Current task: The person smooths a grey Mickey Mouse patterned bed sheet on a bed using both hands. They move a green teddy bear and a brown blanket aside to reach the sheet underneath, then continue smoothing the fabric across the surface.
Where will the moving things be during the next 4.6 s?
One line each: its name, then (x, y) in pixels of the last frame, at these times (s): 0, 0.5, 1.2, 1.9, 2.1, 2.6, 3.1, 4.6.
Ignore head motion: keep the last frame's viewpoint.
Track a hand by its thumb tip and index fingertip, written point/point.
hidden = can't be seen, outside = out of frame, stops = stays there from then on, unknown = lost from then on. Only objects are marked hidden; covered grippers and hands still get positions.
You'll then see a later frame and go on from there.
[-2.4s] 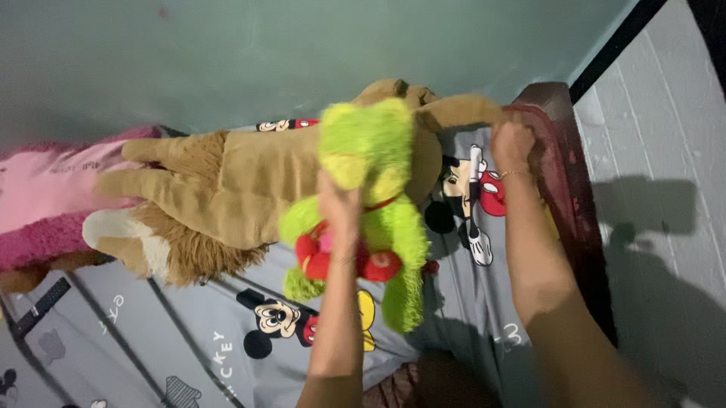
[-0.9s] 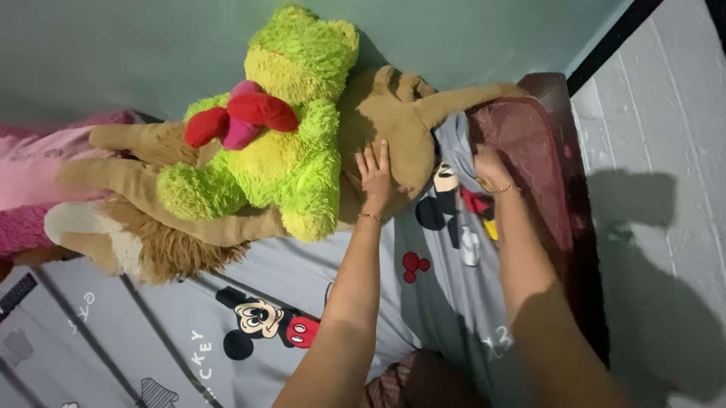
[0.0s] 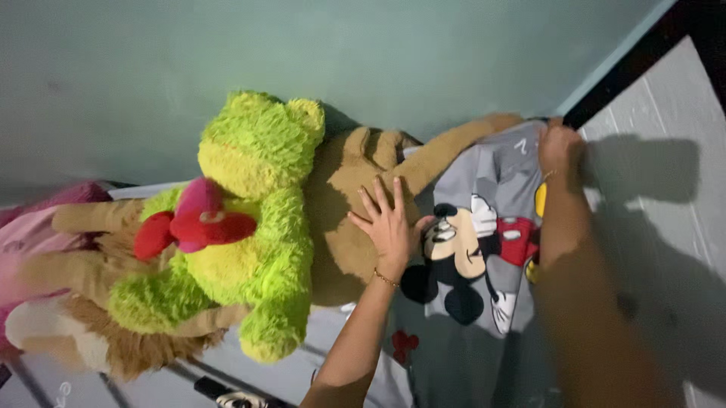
grey Mickey Mouse bed sheet: (425, 346) (460, 349) (452, 351) outside outside outside outside outside
left hand: (432, 220)/(392, 179) (426, 201)/(397, 170) (430, 206)/(413, 177) (424, 261)/(391, 221) (406, 310)/(374, 253) (402, 311)/(387, 271) outside/(369, 372) outside
right hand: (541, 132)/(557, 136) (522, 143)/(536, 136) (551, 181)/(585, 165) (519, 206)/(528, 196) (524, 208)/(542, 201) (417, 358)/(447, 320) outside/(428, 375) outside

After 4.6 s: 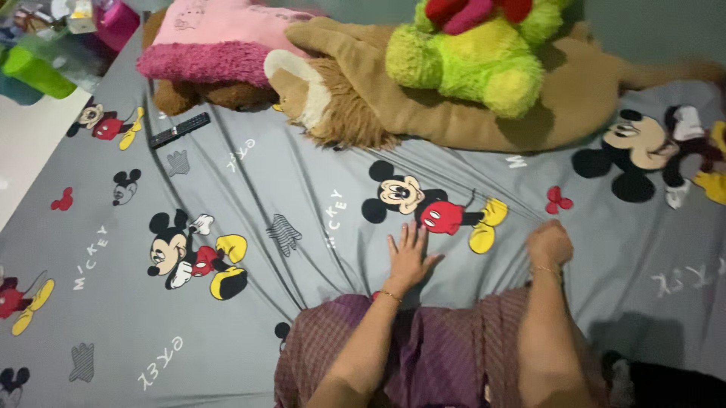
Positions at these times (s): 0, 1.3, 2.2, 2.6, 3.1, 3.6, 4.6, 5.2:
brown plush lion: (437, 111) (437, 111) (460, 82) (475, 37) (475, 39) (473, 101) (468, 100) (459, 128)
left hand: (441, 257)/(423, 226) (434, 247)/(418, 220) (430, 232)/(417, 208) (423, 137)/(412, 124) (430, 127)/(418, 123) (385, 114)/(384, 124) (423, 163)/(403, 144) (434, 270)/(427, 239)
right hand: (544, 224)/(549, 227) (474, 173)/(481, 169) (510, 81)/(509, 82) (533, 12)/(535, 32) (526, 19)/(526, 40) (505, 143)/(499, 155) (489, 139)/(484, 144) (488, 226)/(502, 199)

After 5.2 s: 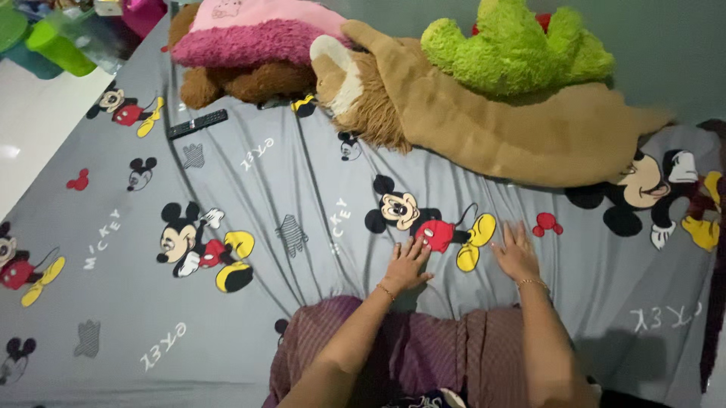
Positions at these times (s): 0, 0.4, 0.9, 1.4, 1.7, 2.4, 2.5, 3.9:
left hand: (432, 275)/(429, 245) (428, 292)/(427, 262) (421, 304)/(417, 274) (419, 298)/(412, 272) (414, 303)/(409, 273) (418, 305)/(412, 277) (418, 309)/(413, 279) (418, 290)/(391, 266)
right hand: (490, 240)/(507, 216) (479, 270)/(503, 245) (468, 285)/(492, 259) (464, 293)/(483, 266) (462, 294)/(480, 269) (510, 280)/(514, 278) (514, 283)/(518, 280) (494, 270)/(499, 268)

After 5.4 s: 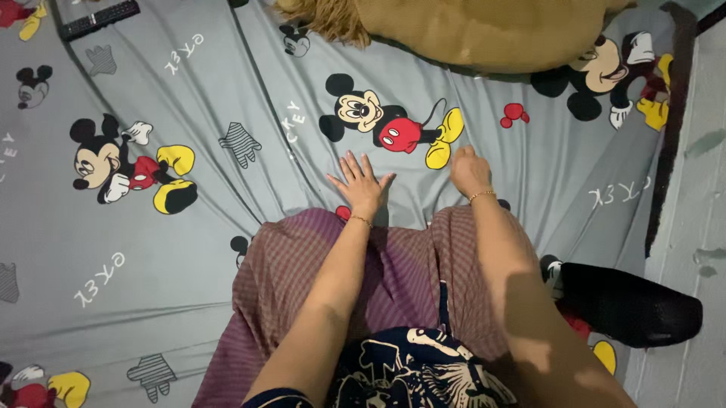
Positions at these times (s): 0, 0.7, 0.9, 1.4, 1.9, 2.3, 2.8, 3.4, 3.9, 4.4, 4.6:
grey Mickey Mouse bed sheet: (240, 145) (240, 150) (239, 151) (227, 165) (231, 160) (227, 160) (227, 161) (221, 163) (216, 164) (208, 150) (205, 143)
left hand: (393, 174)/(361, 153) (395, 175)/(372, 150) (378, 164)/(347, 145) (366, 175)/(326, 164) (362, 174)/(325, 166) (375, 176)/(340, 156) (378, 173)/(339, 155) (379, 166)/(337, 155) (376, 165)/(342, 146) (375, 162)/(344, 141) (372, 159)/(342, 136)
right hand: (458, 163)/(461, 158) (439, 163)/(458, 168) (440, 165)/(458, 170) (438, 158)/(456, 164) (444, 161)/(461, 170) (439, 157)/(456, 164) (440, 155)/(455, 161) (438, 153)/(451, 158) (422, 160)/(442, 127) (411, 162)/(424, 120) (406, 155)/(419, 113)

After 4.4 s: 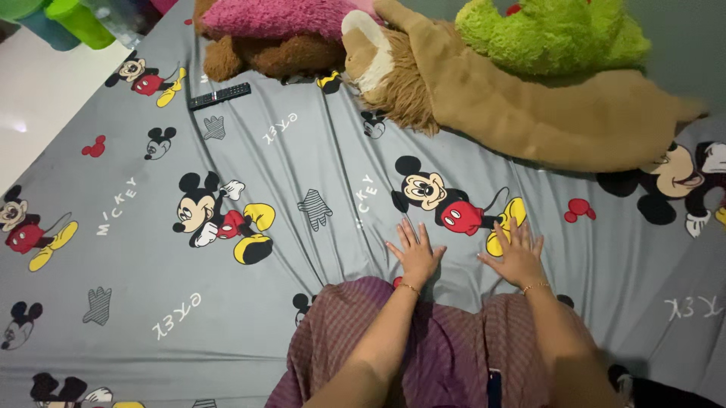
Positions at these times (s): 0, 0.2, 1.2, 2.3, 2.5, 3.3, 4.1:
grey Mickey Mouse bed sheet: (314, 209) (314, 203) (302, 163) stops
pink fluffy-edged pillow: (278, 17) (278, 17) (278, 17) outside outside outside outside
left hand: (444, 249)/(419, 224) (442, 246)/(418, 219) (348, 156)/(328, 134) (330, 110)/(306, 87) (333, 107)/(309, 85) (332, 96)/(301, 77) (333, 105)/(307, 89)
right hand: (479, 258)/(497, 223) (475, 250)/(495, 215) (362, 159)/(370, 132) (333, 0)/outside outside (299, 51)/(292, 19) (308, 77)/(296, 49)

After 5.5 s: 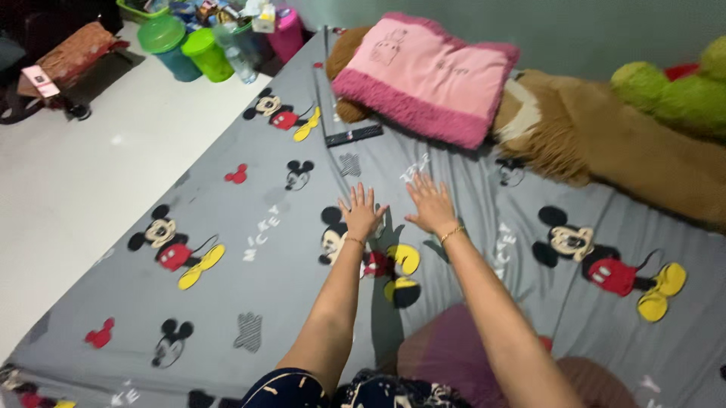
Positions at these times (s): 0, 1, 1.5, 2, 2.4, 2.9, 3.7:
left hand: (388, 206)/(370, 186) (228, 277)/(205, 266) (201, 299)/(179, 290) (195, 287)/(171, 277) (197, 289)/(175, 279) (200, 286)/(176, 276) (205, 280)/(180, 269)
right hand: (406, 219)/(409, 184) (266, 306)/(259, 278) (252, 312)/(244, 286) (227, 323)/(219, 292) (218, 334)/(212, 293) (215, 321)/(208, 276) (210, 320)/(212, 261)

